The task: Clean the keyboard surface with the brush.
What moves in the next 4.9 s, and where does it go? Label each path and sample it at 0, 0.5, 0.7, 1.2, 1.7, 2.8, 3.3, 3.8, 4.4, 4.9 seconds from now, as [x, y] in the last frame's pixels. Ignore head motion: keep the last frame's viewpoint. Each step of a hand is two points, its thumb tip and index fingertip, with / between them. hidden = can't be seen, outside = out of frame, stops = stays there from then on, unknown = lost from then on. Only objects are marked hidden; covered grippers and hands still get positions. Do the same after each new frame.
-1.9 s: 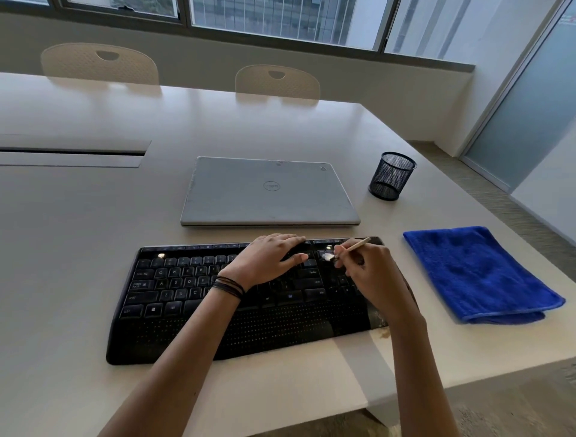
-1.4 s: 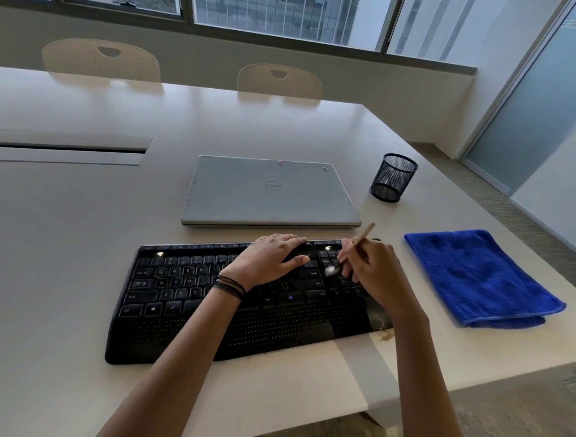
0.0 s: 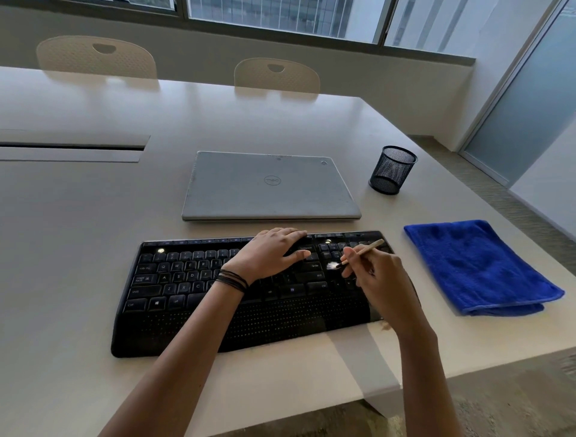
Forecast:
small wooden-handled brush: [356, 254] [356, 264] [362, 276] [394, 275] [386, 254] [390, 263] [412, 275] [414, 267] [405, 263] [419, 274]
right hand: [347, 249]/[341, 260] [349, 258]/[339, 271] [353, 265]/[347, 287] [386, 265]/[378, 280] [377, 251]/[373, 244] [380, 259]/[375, 254] [407, 260]/[398, 279] [408, 255]/[397, 262] [399, 256]/[389, 253] [418, 258]/[404, 277]

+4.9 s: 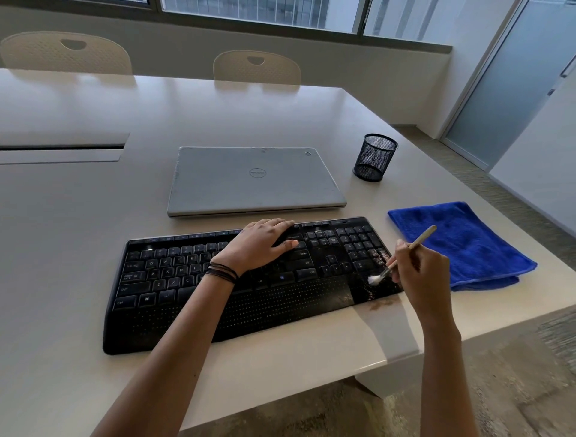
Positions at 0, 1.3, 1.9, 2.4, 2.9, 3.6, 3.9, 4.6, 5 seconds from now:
small wooden-handled brush: [402, 255] [414, 249] [418, 251] [432, 248] [432, 252] [435, 260] [416, 243] [418, 238] [413, 243]
right hand: [401, 240]/[389, 258] [405, 240]/[402, 249] [409, 242]/[405, 248] [426, 236]/[417, 244] [427, 241]/[415, 256] [429, 249]/[417, 259] [407, 236]/[398, 237] [413, 234]/[401, 237] [407, 238]/[398, 237]

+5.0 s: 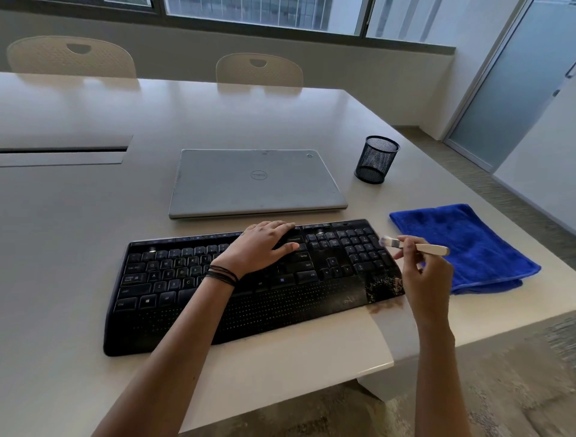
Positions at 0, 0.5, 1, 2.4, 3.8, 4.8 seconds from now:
small wooden-handled brush: [414, 246] [390, 249] [398, 253] [408, 247] [386, 250] [355, 228]
right hand: [408, 240]/[399, 240] [383, 244]/[374, 246] [394, 246]/[384, 241] [402, 241]/[402, 246] [382, 244]/[380, 252] [351, 225]/[349, 228]

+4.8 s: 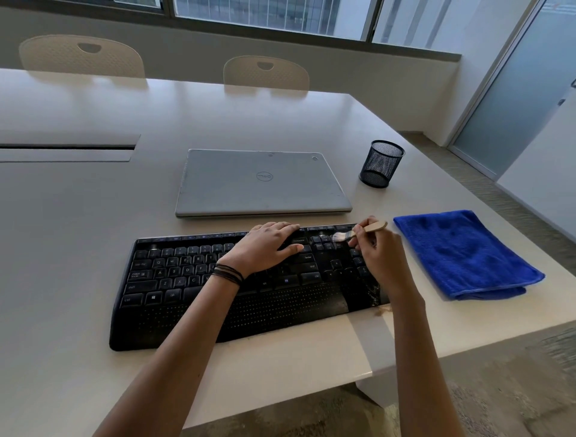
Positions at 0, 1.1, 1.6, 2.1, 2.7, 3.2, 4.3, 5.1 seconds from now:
small wooden-handled brush: [360, 231] [350, 227] [371, 217] [407, 223] [413, 230] [396, 218] [396, 213] [417, 231]
right hand: [356, 227]/[353, 231] [346, 222]/[343, 228] [365, 210]/[362, 218] [404, 214]/[401, 223] [414, 220]/[408, 231] [393, 211]/[390, 217] [393, 202]/[389, 211] [413, 222]/[406, 233]

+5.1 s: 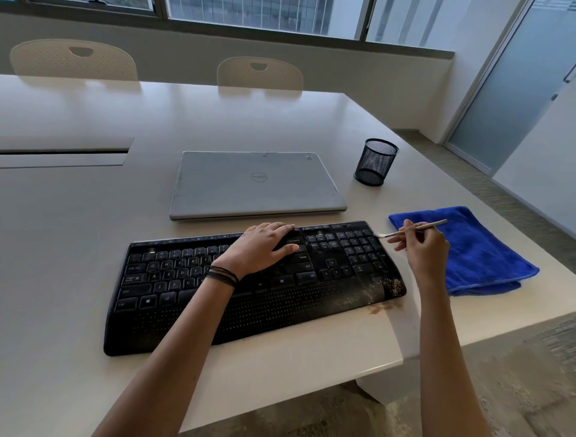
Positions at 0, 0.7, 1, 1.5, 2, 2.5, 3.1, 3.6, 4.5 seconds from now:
small wooden-handled brush: [411, 229] [435, 267] [430, 265] [425, 268] [422, 264] [408, 269] [402, 269] [398, 268] [380, 251]
right hand: [407, 219]/[401, 230] [432, 257]/[424, 270] [427, 254]/[417, 263] [421, 255]/[411, 270] [416, 255]/[409, 264] [406, 257]/[396, 266] [401, 259]/[391, 262] [395, 260]/[384, 263] [375, 241]/[370, 251]

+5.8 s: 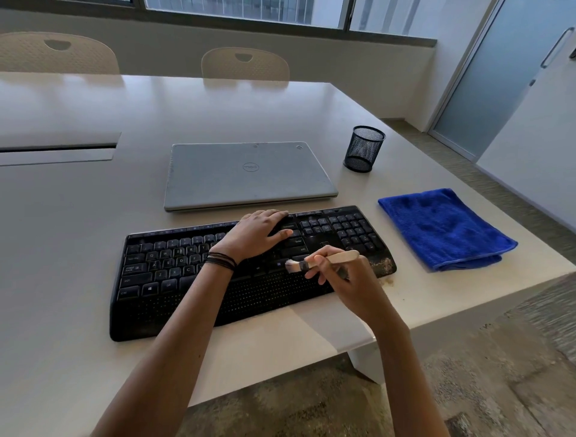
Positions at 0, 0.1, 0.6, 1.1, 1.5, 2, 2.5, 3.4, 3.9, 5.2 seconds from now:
small wooden-handled brush: [322, 260] [327, 262] [321, 263] [361, 252] [330, 274] [367, 263] [397, 270] [409, 270] [389, 263] [424, 265]
right hand: [315, 256]/[305, 261] [320, 256]/[311, 264] [314, 261]/[304, 262] [355, 244]/[343, 252] [321, 271]/[321, 277] [357, 258]/[353, 261] [389, 266]/[384, 269] [402, 265]/[395, 266] [380, 259]/[378, 259] [418, 257]/[412, 256]

